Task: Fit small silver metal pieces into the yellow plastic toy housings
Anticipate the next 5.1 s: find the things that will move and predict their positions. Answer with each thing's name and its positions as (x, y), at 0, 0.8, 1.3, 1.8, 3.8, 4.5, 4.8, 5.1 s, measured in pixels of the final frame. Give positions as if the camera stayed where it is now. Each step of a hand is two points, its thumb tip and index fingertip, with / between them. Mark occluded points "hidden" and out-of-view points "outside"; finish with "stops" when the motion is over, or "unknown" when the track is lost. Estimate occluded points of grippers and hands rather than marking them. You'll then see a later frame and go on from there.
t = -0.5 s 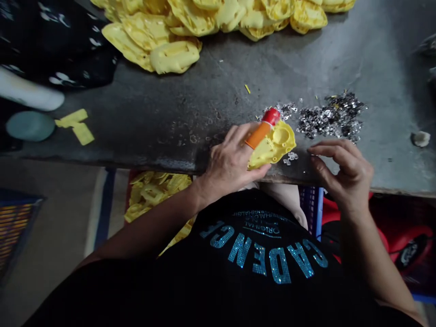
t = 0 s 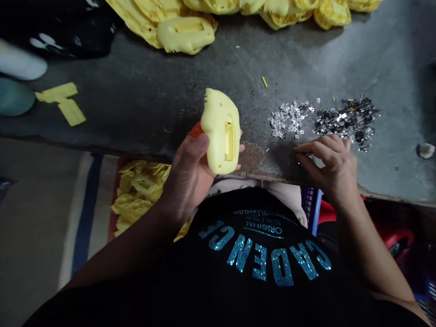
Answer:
yellow plastic toy housing: (221, 131) (256, 163) (277, 160) (282, 178) (320, 198) (259, 153) (264, 160) (278, 169)
small silver metal piece: hidden hidden (317, 151) (302, 174) hidden hidden hidden hidden
left hand: (206, 130)/(224, 118) (237, 154)/(259, 152) (262, 146)/(287, 151) (274, 158)/(299, 168) (312, 220)/(313, 192) (250, 149)/(262, 139) (254, 161)/(264, 146) (271, 169)/(279, 154)
right hand: (296, 151)/(294, 153) (330, 151)/(329, 152) (319, 151)/(320, 152) (304, 180)/(298, 177) unknown

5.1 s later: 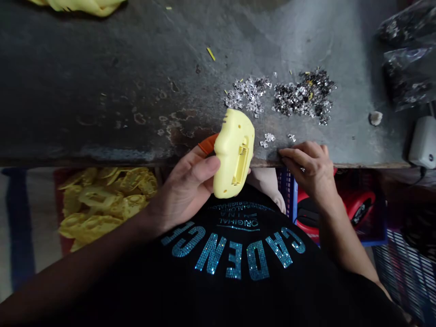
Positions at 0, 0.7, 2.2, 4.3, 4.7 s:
yellow plastic toy housing: (234, 153) (237, 160) (244, 181) hidden hidden
small silver metal piece: hidden (287, 164) (251, 164) hidden hidden
left hand: (220, 154)/(235, 137) (223, 161)/(238, 142) (229, 161)/(261, 170) (26, 207)/outside (63, 97)/(98, 72)
right hand: (284, 158)/(279, 157) (289, 164)/(286, 165) (255, 166)/(255, 166) outside outside/(210, 28)

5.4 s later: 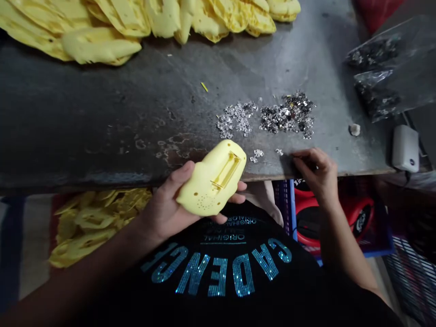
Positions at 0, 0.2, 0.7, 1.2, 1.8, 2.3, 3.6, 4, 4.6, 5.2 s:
yellow plastic toy housing: (213, 178) (213, 176) (223, 181) (232, 192) (233, 199) (233, 197) (269, 217) (244, 200) (189, 163) (212, 169)
small silver metal piece: hidden (278, 152) (273, 154) (258, 167) (258, 175) (258, 175) hidden hidden hidden hidden
left hand: (192, 160)/(237, 168) (195, 154)/(237, 163) (210, 152)/(248, 168) (217, 161)/(257, 176) (219, 172)/(256, 188) (218, 169)/(255, 176) (229, 238)/(253, 179) unknown
right hand: (293, 159)/(291, 158) (279, 153)/(280, 152) (278, 156)/(276, 153) (263, 173)/(259, 172) (264, 182)/(257, 180) (266, 182)/(253, 177) (265, 193)/(268, 181) (244, 186)/(241, 181) (258, 131)/(256, 130) (280, 157)/(274, 152)

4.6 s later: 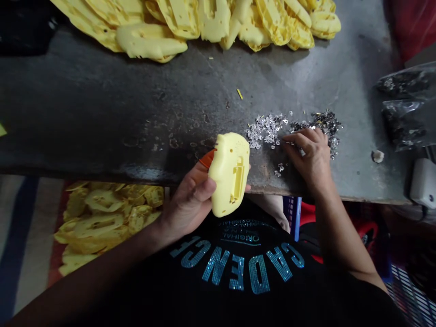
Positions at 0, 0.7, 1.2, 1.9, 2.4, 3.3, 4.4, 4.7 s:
yellow plastic toy housing: (230, 174) (247, 181) (261, 199) (261, 207) (264, 204) (272, 209) (232, 172) (228, 177)
small silver metal piece: hidden (298, 168) (284, 190) (272, 196) (278, 196) hidden hidden hidden
left hand: (215, 178)/(235, 150) (232, 167)/(259, 167) (253, 178)/(276, 186) (249, 185)/(276, 194) (253, 184)/(280, 187) (267, 226)/(268, 195) (218, 173)/(235, 152) (211, 177)/(234, 158)
right hand: (285, 144)/(282, 143) (302, 173)/(298, 167) (290, 193)/(288, 194) (279, 204)/(267, 205) (286, 203)/(273, 205) (276, 203)/(290, 179) (299, 153)/(296, 152) (295, 155)/(291, 156)

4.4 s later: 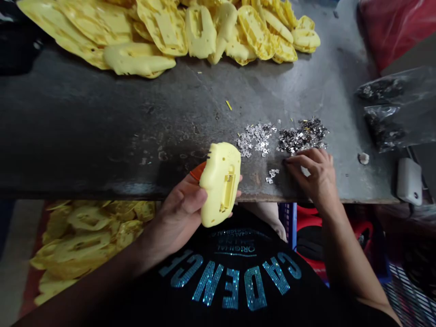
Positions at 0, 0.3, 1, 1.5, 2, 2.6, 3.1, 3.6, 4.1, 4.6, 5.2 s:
yellow plastic toy housing: (221, 183) (216, 189) (235, 199) (236, 173) (241, 200) (250, 212) (241, 189) (241, 193) (257, 217) (259, 222) (260, 221)
small silver metal piece: hidden hidden hidden hidden hidden hidden hidden (287, 195) (284, 205) (267, 205) (268, 206)
left hand: (206, 186)/(225, 163) (198, 190)/(224, 169) (222, 201)/(238, 180) (229, 200)/(238, 174) (226, 208)/(239, 175) (241, 203)/(259, 190) (230, 177)/(252, 173) (228, 187)/(248, 173) (249, 202)/(273, 202) (251, 202)/(278, 207) (252, 207)/(270, 205)
right hand: (288, 159)/(286, 159) (285, 161)/(281, 163) (275, 169)/(271, 169) unknown

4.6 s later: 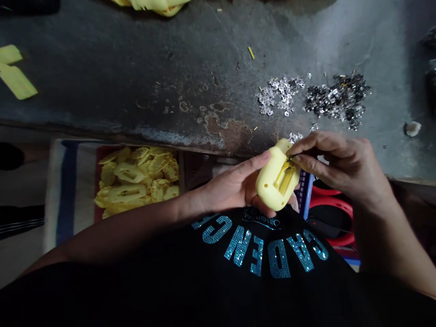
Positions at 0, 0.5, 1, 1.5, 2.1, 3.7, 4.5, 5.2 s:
yellow plastic toy housing: (278, 175) (278, 174) (277, 175) (284, 203) (306, 237) hidden hidden hidden
left hand: (272, 150)/(299, 165) (272, 155)/(290, 164) (272, 164)/(287, 144) (269, 239)/(281, 180) (287, 269)/(321, 244) (31, 207)/(95, 180) (122, 201)/(151, 180) (144, 142)/(167, 135)
right hand: (290, 161)/(289, 158) (293, 162)/(297, 166) (285, 174)/(288, 141) (280, 206)/(310, 180) (296, 219)/(393, 264) unknown

